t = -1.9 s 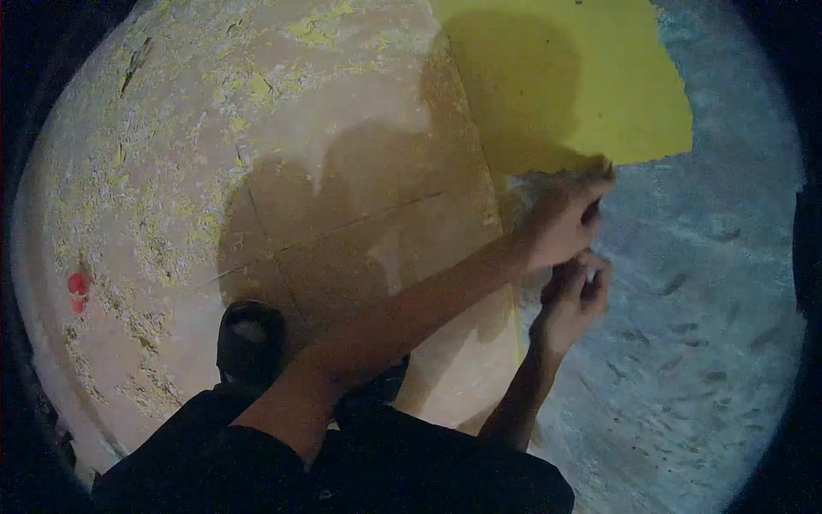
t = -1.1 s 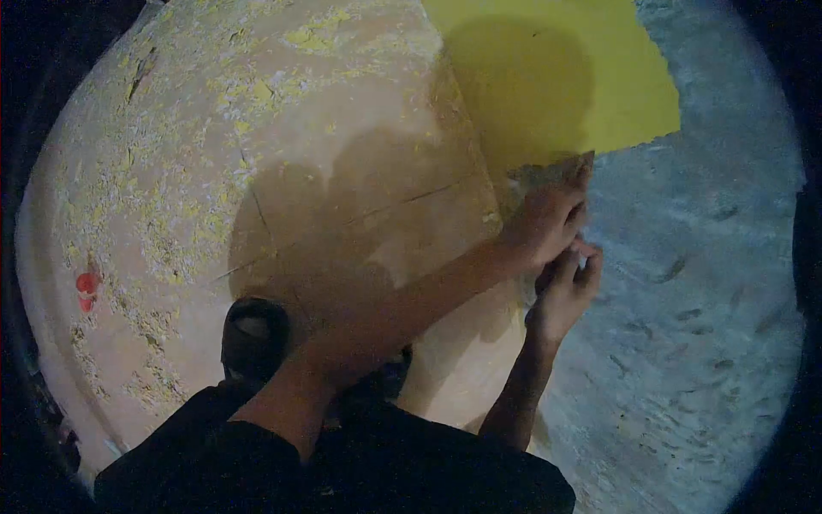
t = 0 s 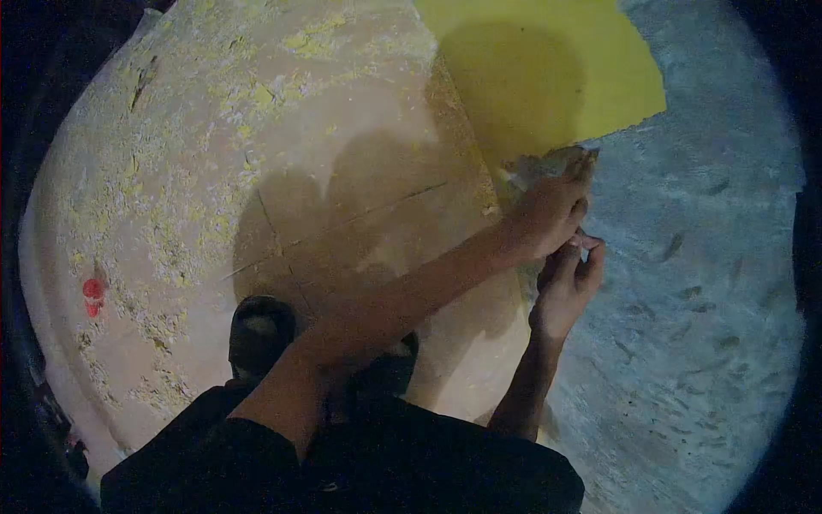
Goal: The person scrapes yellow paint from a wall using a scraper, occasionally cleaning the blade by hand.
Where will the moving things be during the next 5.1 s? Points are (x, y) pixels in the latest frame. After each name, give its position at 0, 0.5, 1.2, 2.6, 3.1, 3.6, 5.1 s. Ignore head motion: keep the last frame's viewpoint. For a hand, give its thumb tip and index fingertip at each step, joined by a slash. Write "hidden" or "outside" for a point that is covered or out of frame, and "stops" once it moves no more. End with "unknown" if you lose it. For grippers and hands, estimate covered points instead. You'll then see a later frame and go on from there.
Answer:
metal paint scraper with wooden handle: (582, 212) (561, 212) (557, 209) (543, 196) (549, 203) (498, 247) (502, 303)
left hand: (580, 200)/(590, 162) (564, 195)/(564, 193) (561, 193)/(559, 188) (544, 184)/(548, 154) (557, 197)/(559, 169) (334, 31)/(322, 33) (479, 308)/(484, 283)
right hand: (579, 234)/(571, 238) (553, 230)/(547, 233) (549, 230)/(545, 232) (538, 227)/(533, 232) (543, 229)/(539, 233) (499, 271)/(498, 258) (489, 305)/(457, 272)

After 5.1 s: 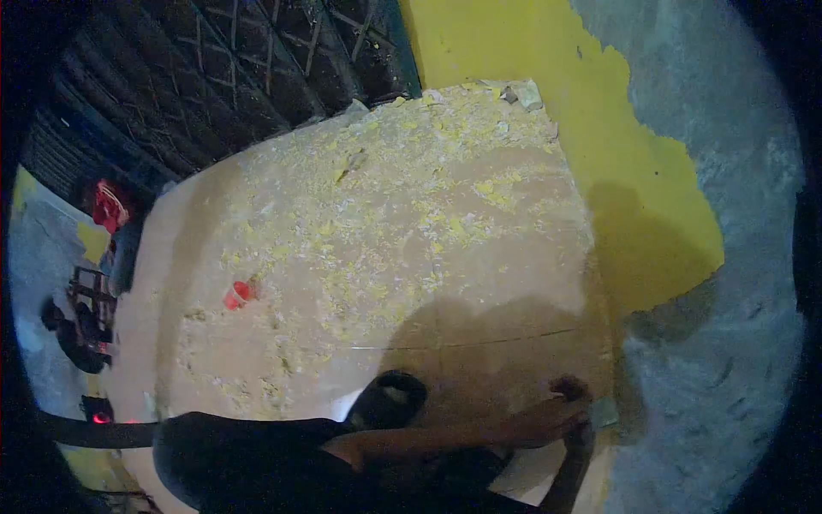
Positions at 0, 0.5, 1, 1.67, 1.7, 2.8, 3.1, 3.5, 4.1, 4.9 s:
metal paint scraper with wooden handle: (595, 415) (590, 377) (593, 391) (590, 380) (587, 386) (540, 337) (514, 337) (535, 343) (534, 337) (518, 367)
left hand: (577, 416)/(586, 401) (583, 379)/(578, 382) (579, 395)/(570, 403) (581, 387)/(584, 371) (581, 388)/(584, 371) (539, 338)/(538, 342) (519, 334)/(518, 336) (535, 340)/(534, 346) (511, 326)/(530, 339) (492, 302)/(545, 306)
right hand: (585, 412)/(569, 390) (601, 394)/(601, 363) (600, 405)/(594, 352) (587, 401)/(610, 379) (585, 403)/(607, 383) (522, 376)/(549, 327) (469, 388)/(460, 339) (547, 378)/(568, 353) (536, 366)/(536, 357) (508, 386)/(516, 380)

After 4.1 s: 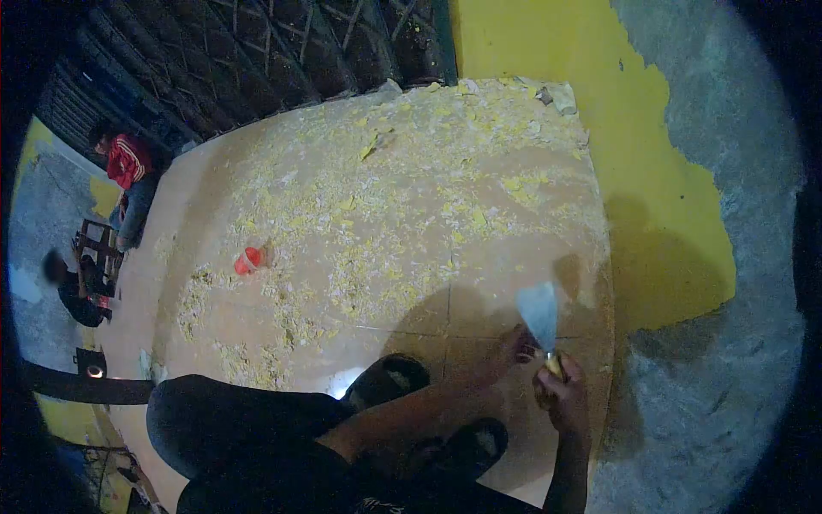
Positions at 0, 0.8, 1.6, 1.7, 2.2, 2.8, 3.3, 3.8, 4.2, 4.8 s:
metal paint scraper with wooden handle: (546, 339) (523, 367) (547, 380) (556, 370) (514, 361) (517, 373) (549, 368) (545, 360) (507, 381) (511, 377)
left hand: (522, 325)/(538, 341) (509, 298)/(559, 310) (448, 235)/(538, 234) (457, 246)/(544, 246) (478, 254)/(571, 261) (490, 273)/(581, 288) (487, 277)/(573, 296) (479, 281)/(572, 293) (474, 285)/(572, 291) (464, 282)/(561, 283)
right hand: (544, 368)/(544, 359) (511, 384)/(519, 379) (531, 394)/(545, 390) (538, 391)/(549, 383) (521, 388)/(532, 373) (523, 397)/(538, 384) (539, 395)/(554, 385) (536, 385)/(553, 377) (507, 407)/(529, 387) (513, 401)/(533, 385)

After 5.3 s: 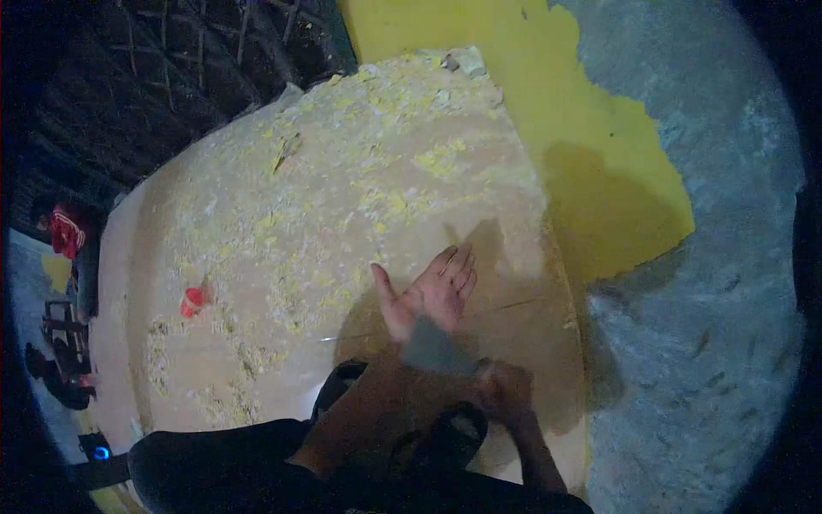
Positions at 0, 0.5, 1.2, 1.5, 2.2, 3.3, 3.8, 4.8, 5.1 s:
metal paint scraper with wooden handle: (457, 360) (471, 321) (486, 357) (553, 317) (500, 340) (510, 346) (520, 344) (622, 358) (606, 328)
left hand: (372, 264)/(457, 246) (381, 285)/(481, 258) (384, 288)/(497, 269) (412, 290)/(513, 285) (498, 322)/(497, 273) (503, 383)/(515, 330) (392, 285)/(482, 267) (592, 335)/(586, 307) (616, 320)/(614, 288)
right hand: (467, 384)/(479, 375) (489, 349)/(502, 329) (498, 379)/(514, 361) (552, 345)/(557, 340) (497, 377)/(511, 358) (503, 376)/(523, 359) (512, 377)/(530, 362) (609, 380)/(620, 378) (601, 345)/(605, 344)

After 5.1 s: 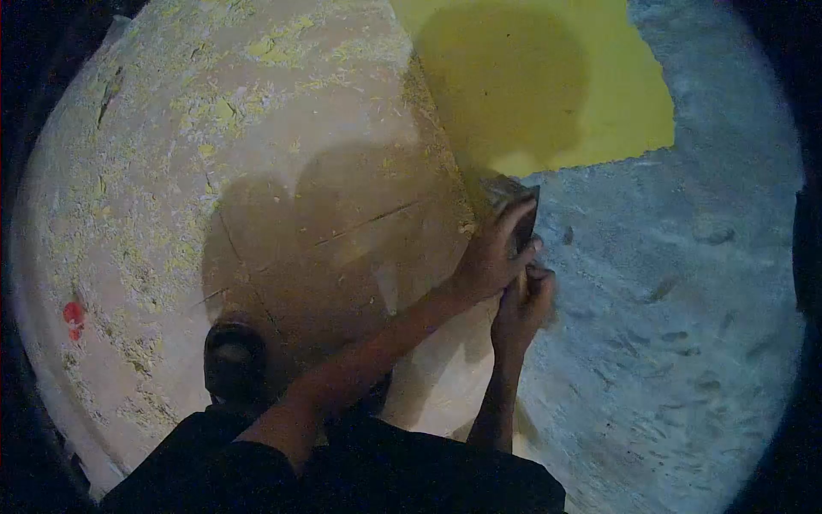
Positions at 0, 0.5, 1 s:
metal paint scraper with wooden handle: (524, 251) (508, 234) (500, 231)
left hand: (538, 242)/(532, 197) (515, 231)/(521, 196) (506, 225)/(516, 194)
right hand: (517, 272)/(523, 270) (498, 262)/(506, 249) (487, 248)/(497, 236)

